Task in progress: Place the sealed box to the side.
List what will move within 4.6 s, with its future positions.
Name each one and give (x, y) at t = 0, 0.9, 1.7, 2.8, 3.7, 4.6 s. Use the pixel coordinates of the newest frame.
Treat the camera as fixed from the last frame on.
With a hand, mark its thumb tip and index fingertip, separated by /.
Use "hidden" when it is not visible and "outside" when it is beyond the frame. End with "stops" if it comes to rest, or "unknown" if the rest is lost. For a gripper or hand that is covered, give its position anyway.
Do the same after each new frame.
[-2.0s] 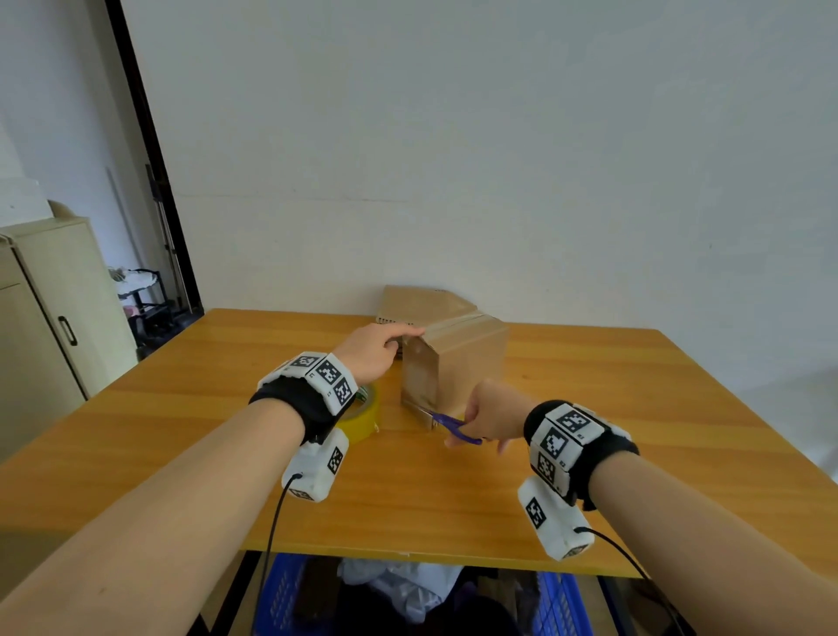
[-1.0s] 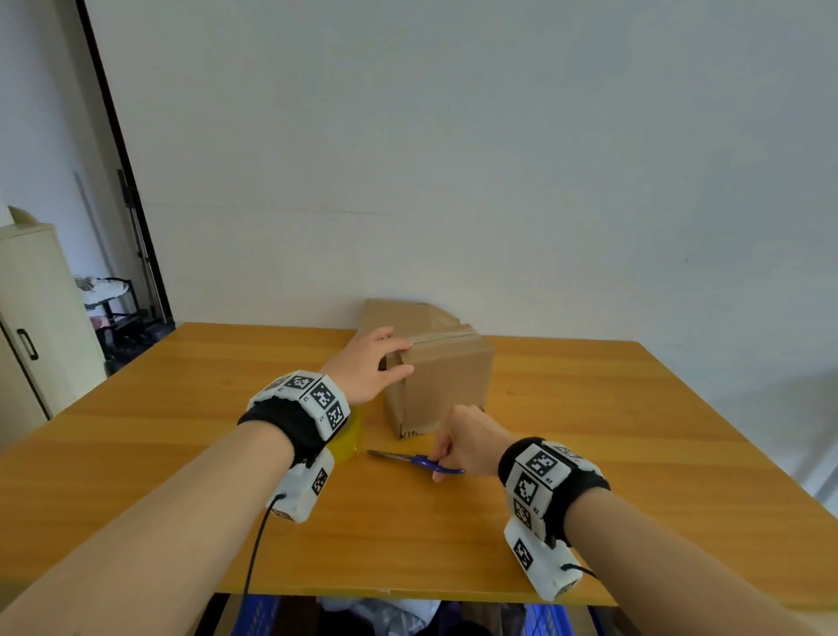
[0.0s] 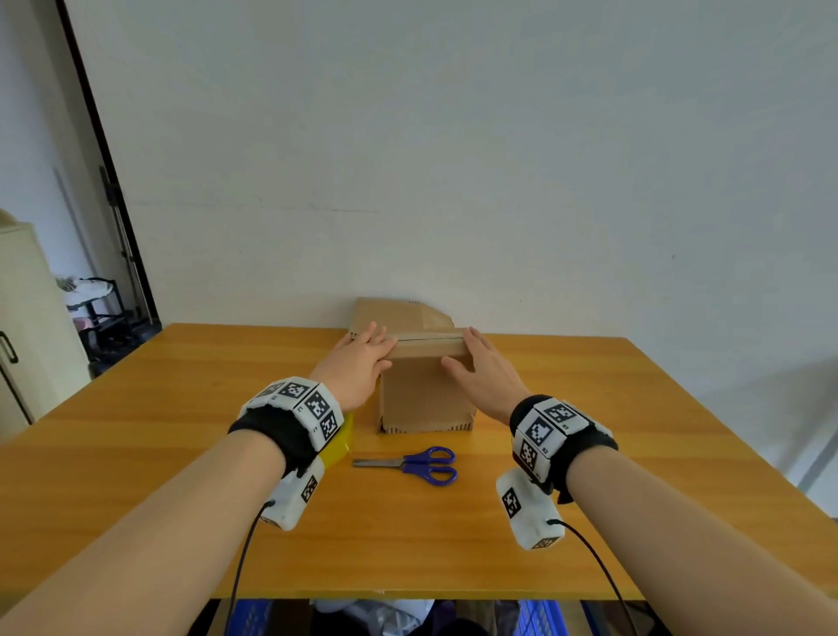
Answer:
brown cardboard box: (426, 382) (426, 382) (427, 386) (441, 377) (447, 365) (576, 327)
left hand: (387, 356)/(395, 330) (399, 361)/(388, 338) (421, 362)/(411, 325) (397, 322)/(413, 347) (408, 328)/(405, 334) (543, 326)/(538, 294)
right hand: (444, 357)/(465, 322) (444, 364)/(461, 339) (430, 349)/(436, 324) (498, 333)/(494, 370) (486, 383)/(496, 335) (606, 334)/(614, 306)

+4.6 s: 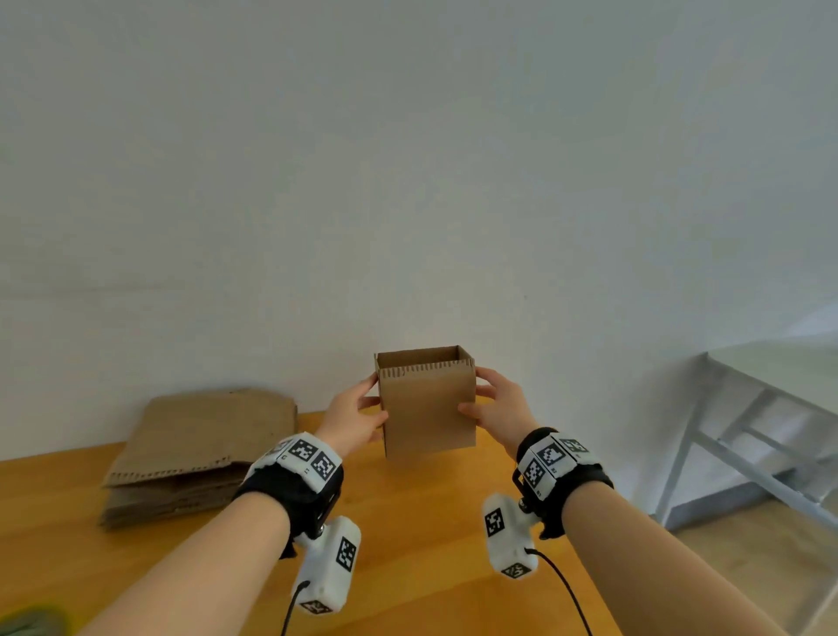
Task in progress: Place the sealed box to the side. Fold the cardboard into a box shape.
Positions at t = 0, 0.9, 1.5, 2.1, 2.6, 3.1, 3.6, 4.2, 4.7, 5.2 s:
brown cardboard box: (427, 404) (457, 389) stops
brown cardboard box: (207, 430) (207, 430) (207, 430) (204, 429) (211, 434) (214, 413) (259, 447) (277, 497) (254, 511) (246, 516)
left hand: (386, 412)/(380, 369) (403, 403)/(402, 380) (237, 421)/(252, 404) (130, 452)/(136, 432) (151, 468)/(144, 453) (141, 472)/(127, 436) (176, 514)/(171, 481) (207, 544)/(188, 521) (204, 550)/(179, 504) (149, 525)/(179, 497)
right hand: (460, 407)/(467, 369) (492, 389)/(504, 353) (386, 406)/(387, 374) (251, 436)/(282, 412) (228, 457)/(280, 432) (232, 433)/(298, 393) (299, 455)/(356, 416) (324, 509)/(374, 459) (302, 539)/(336, 471) (310, 529)/(337, 464)

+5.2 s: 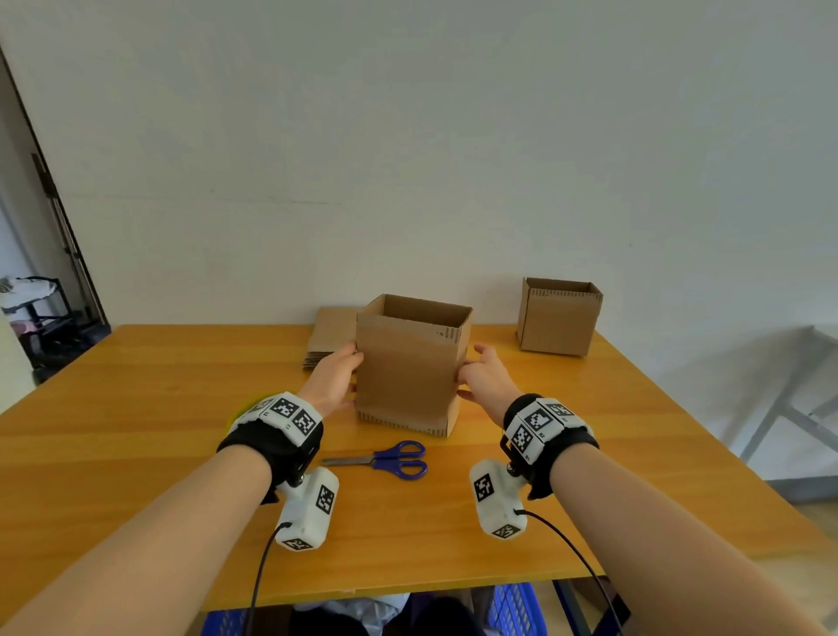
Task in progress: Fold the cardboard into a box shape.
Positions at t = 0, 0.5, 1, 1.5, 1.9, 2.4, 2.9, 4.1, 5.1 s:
left hand: (361, 351)/(374, 342) (363, 322)/(365, 337) (378, 326)/(377, 334) (379, 348)/(366, 329) (379, 356)/(354, 330) (374, 353)/(347, 327) (382, 333)/(363, 329) (378, 366)/(354, 320) (362, 343)/(374, 311)
right hand: (458, 380)/(472, 345) (465, 329)/(451, 344) (463, 327)/(452, 337) (456, 342)/(453, 335) (448, 350)/(447, 330) (452, 352)/(447, 326) (440, 365)/(436, 340) (440, 360)/(448, 329) (439, 359)/(439, 315)

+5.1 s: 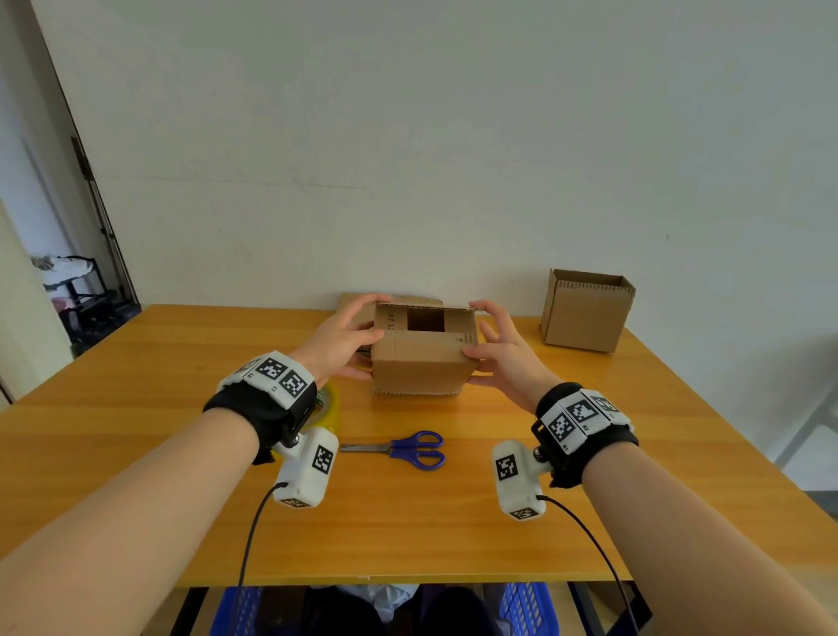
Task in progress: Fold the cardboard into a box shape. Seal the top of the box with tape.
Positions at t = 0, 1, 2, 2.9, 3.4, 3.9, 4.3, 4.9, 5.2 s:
brown cardboard box: (422, 351) (418, 368) stops
yellow tape roll: (323, 410) (323, 410) (289, 419) (380, 293) (392, 303) (404, 306) (404, 311) (388, 310) (389, 303)
left hand: (383, 331)/(396, 298) (382, 326)/(398, 318) (319, 433)/(297, 418) (399, 316)/(385, 305) (413, 326)/(396, 318) (412, 317)/(419, 290) (425, 318)/(426, 303) (349, 351)/(373, 285) (368, 330)/(365, 288)
right hand: (461, 350)/(463, 305) (438, 341)/(446, 314) (416, 343)/(413, 322) (409, 340)/(409, 326) (426, 316)/(423, 326) (433, 312)/(428, 313) (419, 313)/(436, 292) (438, 310)/(434, 317) (442, 307)/(437, 312)

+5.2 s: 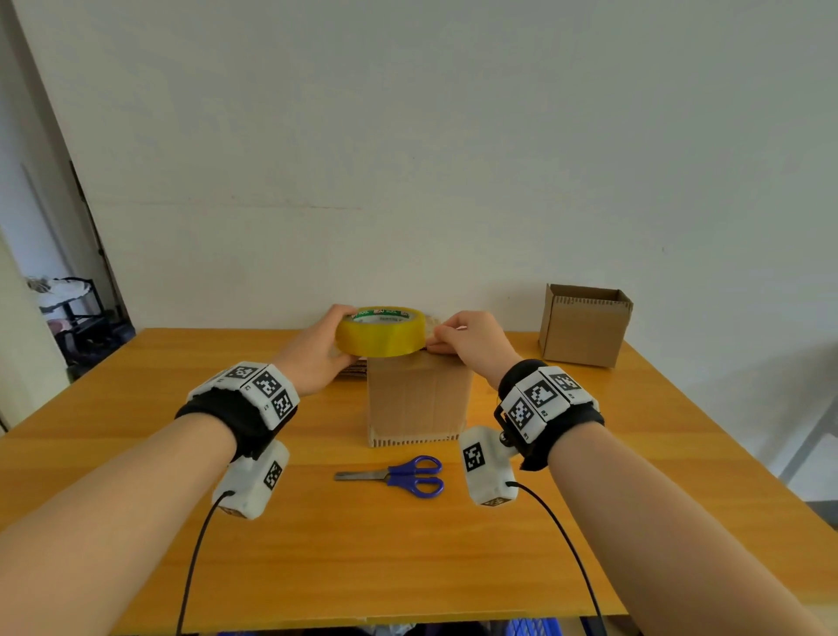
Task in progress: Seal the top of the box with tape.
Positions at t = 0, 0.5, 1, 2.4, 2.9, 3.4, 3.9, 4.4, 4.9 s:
yellow tape roll: (381, 330) (408, 301) (400, 298) (416, 309) (414, 308) (416, 309) (425, 308) stops
left hand: (362, 353)/(359, 310) (387, 284)/(375, 272) (372, 292)/(366, 296) (400, 295)/(384, 308) (394, 305)/(381, 307) (397, 302)/(379, 310) (412, 305)/(388, 306) (412, 311)/(389, 307) (416, 312)/(397, 312)
right hand: (437, 328)/(432, 334) (440, 329)/(434, 334) (455, 325)/(449, 328) (479, 341)/(474, 349) (484, 329)/(476, 339) (475, 338)/(470, 352) (468, 348)/(457, 369) (459, 361)/(479, 373) (421, 380)/(433, 327)

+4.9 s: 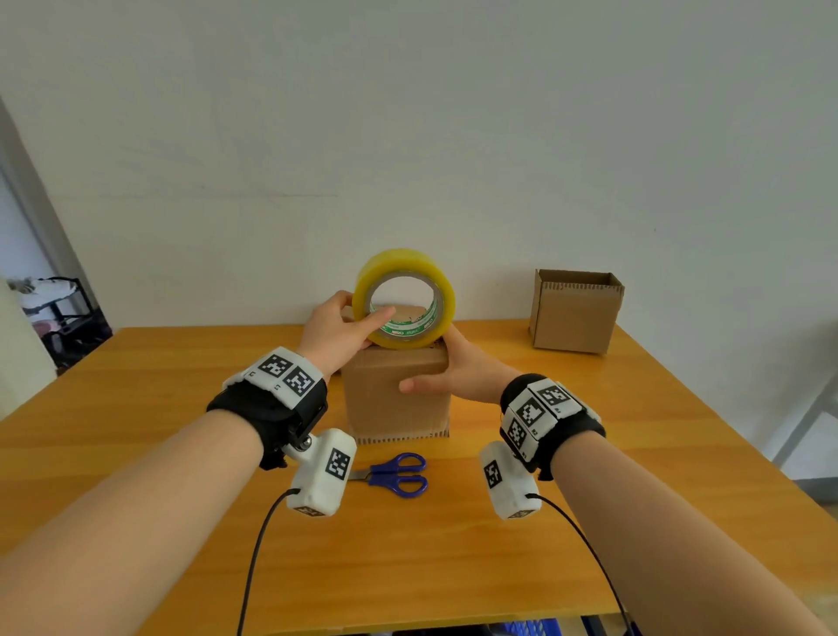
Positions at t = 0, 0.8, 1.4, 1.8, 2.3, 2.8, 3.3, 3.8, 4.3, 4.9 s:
yellow tape roll: (403, 299) (380, 299) (323, 297) (296, 316) (287, 338) (288, 340) (297, 345) (293, 352) (292, 386) (284, 401)
left hand: (393, 304)/(374, 304) (351, 293)/(344, 293) (294, 280)/(292, 273) (265, 297)/(266, 283) (257, 321)/(259, 305) (259, 327)/(261, 307) (268, 336)/(265, 320) (266, 346)/(274, 324) (306, 375)/(300, 343) (308, 365)/(310, 349)
right hand: (400, 375)/(413, 319) (405, 378)/(419, 327) (393, 378)/(413, 323) (402, 380)/(421, 322) (401, 381)/(421, 323) (400, 380)/(420, 324) (349, 382)/(369, 303) (322, 372)/(332, 316) (336, 367)/(341, 320) (335, 375)/(338, 319)

